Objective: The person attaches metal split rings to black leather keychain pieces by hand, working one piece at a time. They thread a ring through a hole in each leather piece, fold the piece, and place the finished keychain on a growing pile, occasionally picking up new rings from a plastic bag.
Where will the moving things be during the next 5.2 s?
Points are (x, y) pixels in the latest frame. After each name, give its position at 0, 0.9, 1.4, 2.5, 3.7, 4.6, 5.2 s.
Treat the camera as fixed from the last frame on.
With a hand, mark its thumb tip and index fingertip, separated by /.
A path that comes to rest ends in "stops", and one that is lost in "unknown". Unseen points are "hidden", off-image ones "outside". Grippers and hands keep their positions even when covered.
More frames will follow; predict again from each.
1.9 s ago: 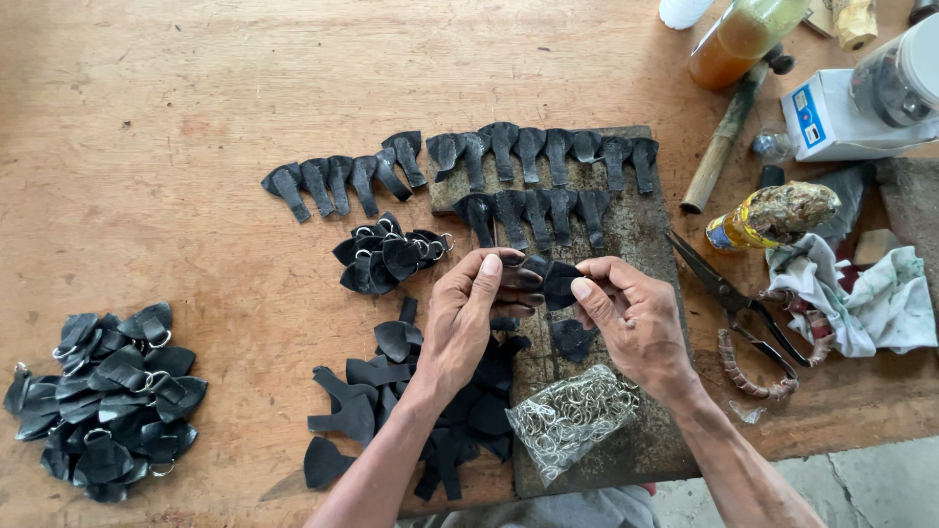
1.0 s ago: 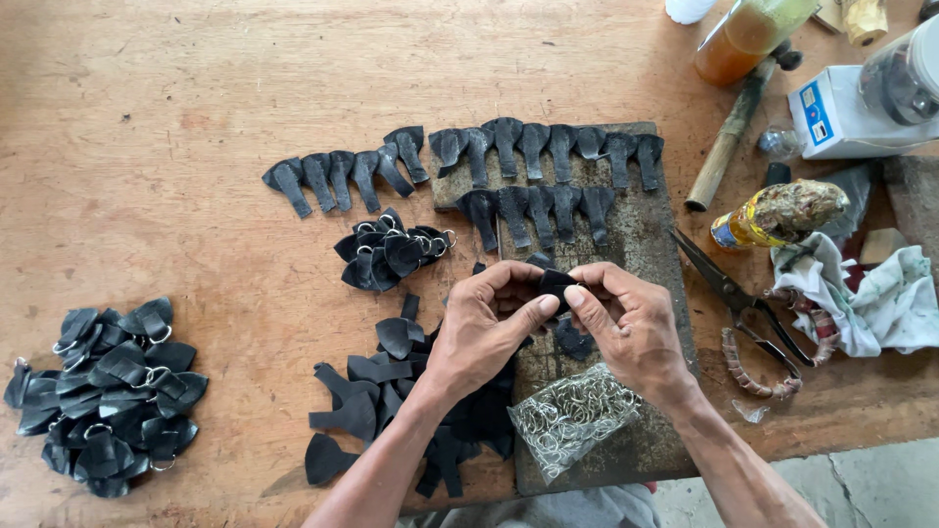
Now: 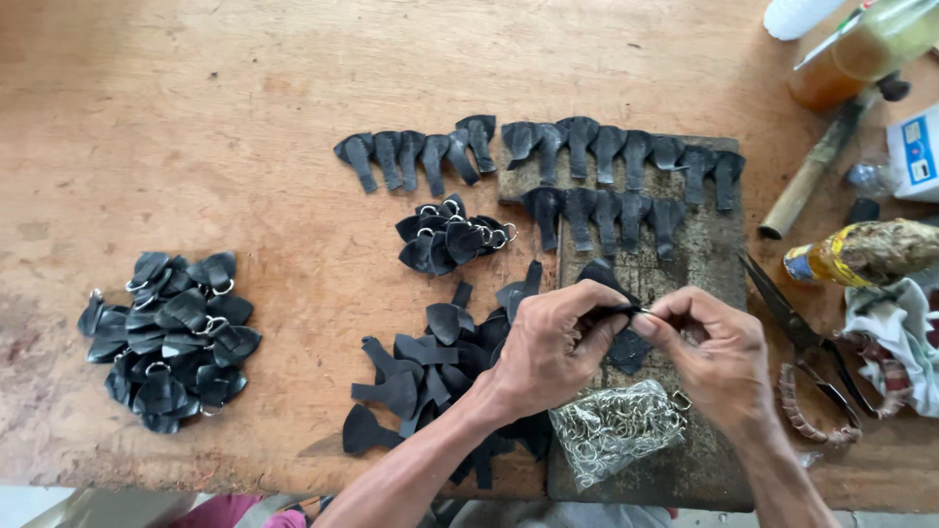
black leather tab with metal ring: (619, 308) (617, 301) (603, 306) (595, 299) (595, 297) (589, 276) (592, 274)
left hand: (622, 321)/(622, 304) (608, 317)/(618, 292) (580, 290)/(602, 293) (584, 291)/(591, 286) (587, 290)/(595, 283) (596, 292)/(597, 289) (589, 292)/(591, 280)
right hand: (640, 329)/(649, 324) (632, 320)/(632, 298) (620, 318)/(619, 296) (613, 312)/(609, 282) (629, 316)/(630, 298) (610, 309)/(616, 287) (615, 305)/(609, 266)

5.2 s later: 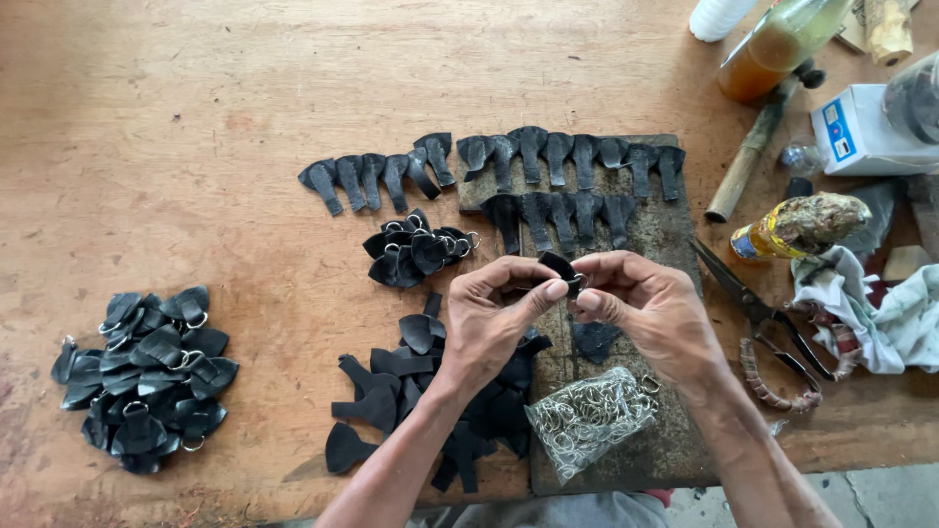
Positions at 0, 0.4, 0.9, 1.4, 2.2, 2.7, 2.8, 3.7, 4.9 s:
black leather tab with metal ring: (559, 273) (567, 281) (572, 281) (578, 277) (580, 276) (584, 276) (585, 275) (580, 281) (563, 282)
left hand: (557, 290)/(558, 279) (555, 293)/(560, 261) (564, 309)/(567, 256) (530, 272)/(530, 234) (524, 264)/(533, 239) (523, 261)/(535, 240) (524, 261)/(536, 240) (543, 270)/(567, 267) (545, 276)/(557, 261)
right hand: (583, 301)/(575, 264) (586, 291)/(580, 268) (594, 286)/(588, 267) (597, 281)/(594, 261) (598, 279)/(597, 261) (598, 275)/(598, 260) (599, 273)/(597, 261) (590, 279)/(593, 275) (589, 291)/(579, 270)

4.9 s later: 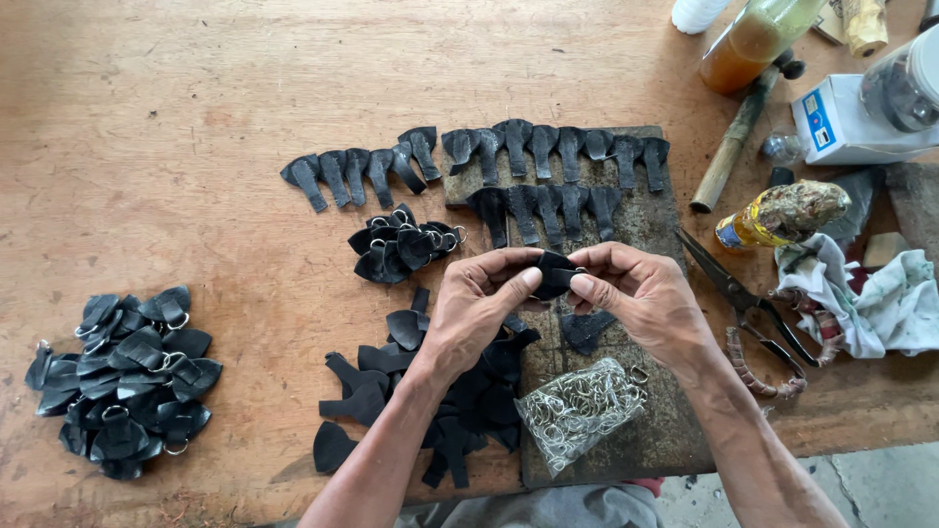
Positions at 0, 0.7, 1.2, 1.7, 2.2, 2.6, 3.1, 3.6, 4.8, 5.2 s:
left hand: (534, 270)/(545, 255) (548, 292)/(549, 268) (524, 283)/(549, 267) (523, 271)/(549, 273) (521, 265)/(544, 266) (516, 258)/(544, 264) (550, 288)/(547, 276) (561, 291)/(559, 278) (504, 247)/(548, 264) (510, 251)/(547, 263)
right hand: (577, 284)/(568, 263) (577, 292)/(568, 270) (576, 287)/(572, 271) (572, 293)/(570, 273) (580, 278)/(569, 266) (599, 262)/(573, 263) (582, 288)/(579, 285) (593, 287)/(589, 293) (588, 292)/(583, 266) (590, 294)/(586, 269)

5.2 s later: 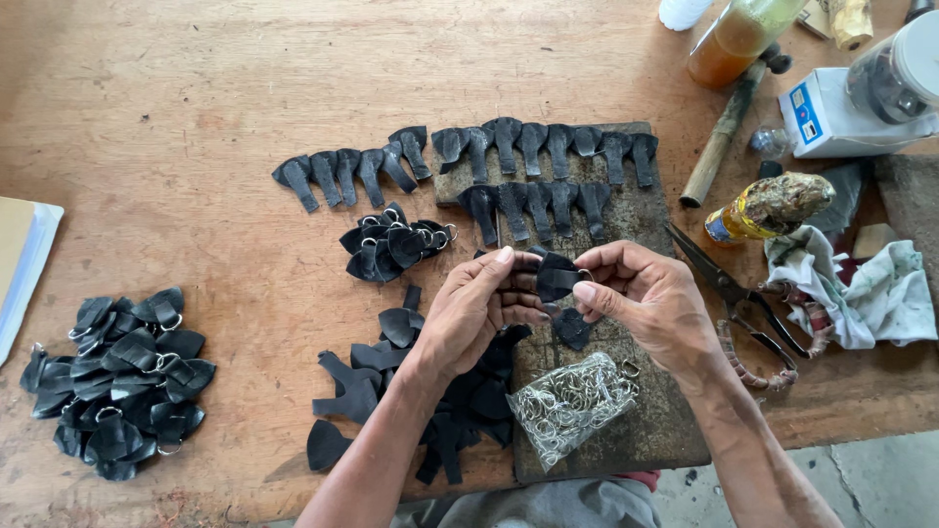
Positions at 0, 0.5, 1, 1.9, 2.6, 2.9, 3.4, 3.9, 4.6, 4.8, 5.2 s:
black leather tab with metal ring: (556, 277) (557, 271) (551, 273) (556, 275) (557, 277) (556, 278) (557, 277) (552, 285) (555, 335) (564, 317) (554, 308)
left hand: (503, 249)/(540, 260) (528, 283)/(532, 252) (543, 299)/(546, 254) (520, 278)/(532, 240) (534, 292)/(543, 259) (546, 305)/(549, 268) (522, 276)/(544, 264) (550, 299)/(555, 276) (558, 331)/(559, 329) (558, 331)/(558, 314) (543, 321)/(546, 302)
right hand: (582, 290)/(579, 266) (584, 286)/(583, 262) (606, 263)/(581, 257) (586, 286)/(579, 259) (585, 287)/(578, 263) (585, 289)/(578, 265) (586, 285)/(580, 263) (575, 307)/(568, 272) (576, 331)/(575, 323) (575, 330)/(576, 312) (568, 327)/(566, 306)

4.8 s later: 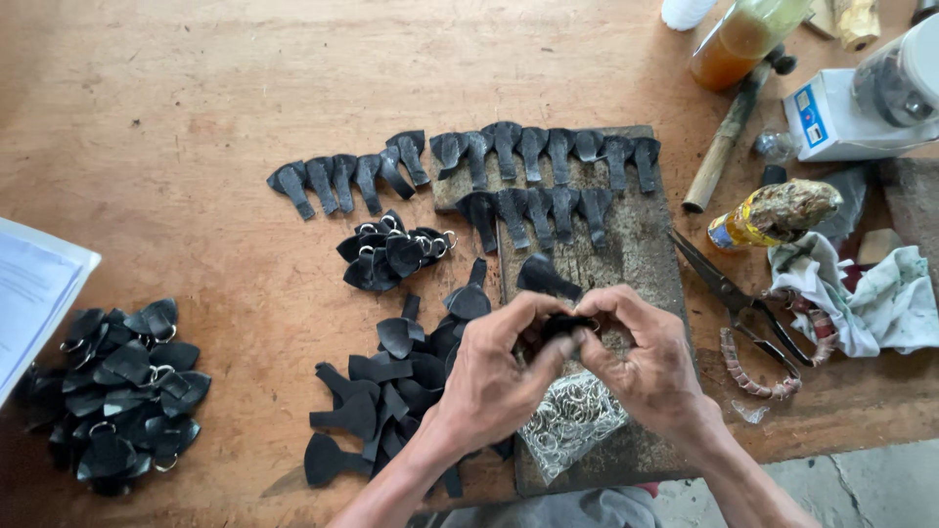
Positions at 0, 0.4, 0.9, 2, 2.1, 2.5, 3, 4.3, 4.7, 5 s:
black leather tab with metal ring: (565, 324) (556, 314) (555, 343) (478, 275) (434, 248) (393, 243) stops
black leather tab: (576, 336) (576, 336) (576, 336) (576, 336) (576, 336) (576, 336) (582, 335) (531, 306) stops
small silver metal ring: hidden hidden hidden hidden (639, 388) (639, 388) (632, 391) (575, 310) (571, 306) (571, 301)
left hand: (559, 337)/(560, 320) (544, 327)/(547, 308) (553, 344)/(547, 346) (475, 287)/(485, 272) (434, 259)/(439, 249) (399, 252)/(395, 225) (581, 352)/(566, 325) (554, 308)/(541, 288) stops
right hand: (576, 335)/(577, 317) (569, 332)/(567, 311) (563, 344)/(564, 338) (556, 303)/(555, 267) (589, 285)/(584, 261) (638, 341)/(631, 321) (623, 387)/(640, 367) (600, 314)/(595, 291) (587, 311)/(578, 287) (585, 312)/(583, 289)

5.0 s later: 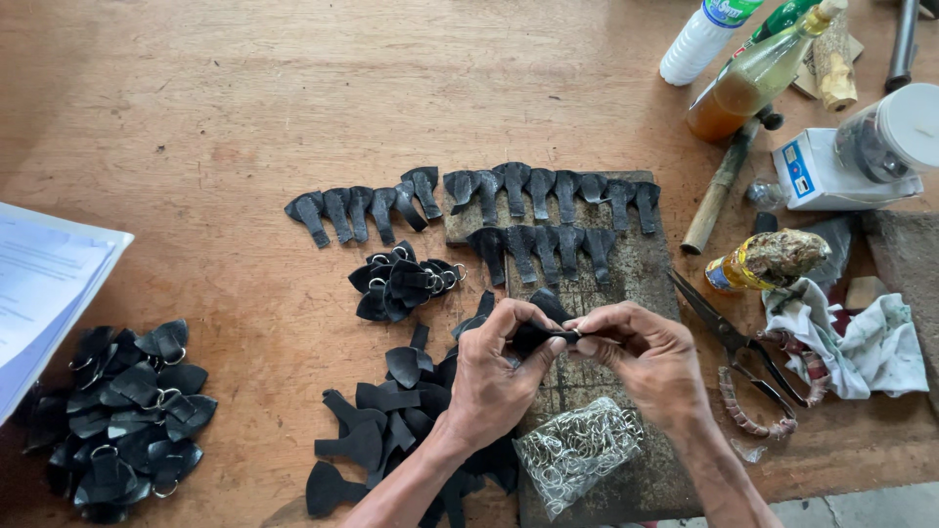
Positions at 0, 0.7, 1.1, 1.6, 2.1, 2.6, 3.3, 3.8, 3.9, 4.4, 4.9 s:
black leather tab: (536, 337) (539, 332) (543, 336) (542, 329) (553, 329) (550, 322) (560, 324) stops
small silver metal ring: (572, 334) (565, 334) (565, 334) (560, 329) (570, 344) (573, 330) (586, 322) (584, 320) (584, 320) (583, 319) hidden
left hand: (560, 346)/(545, 326) (558, 344)/(557, 318) (563, 345)/(562, 328) (549, 331)/(549, 322) (581, 364)/(558, 329) (555, 341)/(549, 335) (530, 319)/(536, 301) (548, 336)/(541, 302) (548, 336)/(541, 303) (529, 313)/(542, 303) (531, 312)/(552, 312)
right hand: (585, 346)/(584, 323) (572, 355)/(571, 323) (571, 353)/(571, 321) (583, 344)/(581, 313) (581, 349)/(580, 330) (577, 350)/(571, 313) (584, 332)/(577, 313) stops

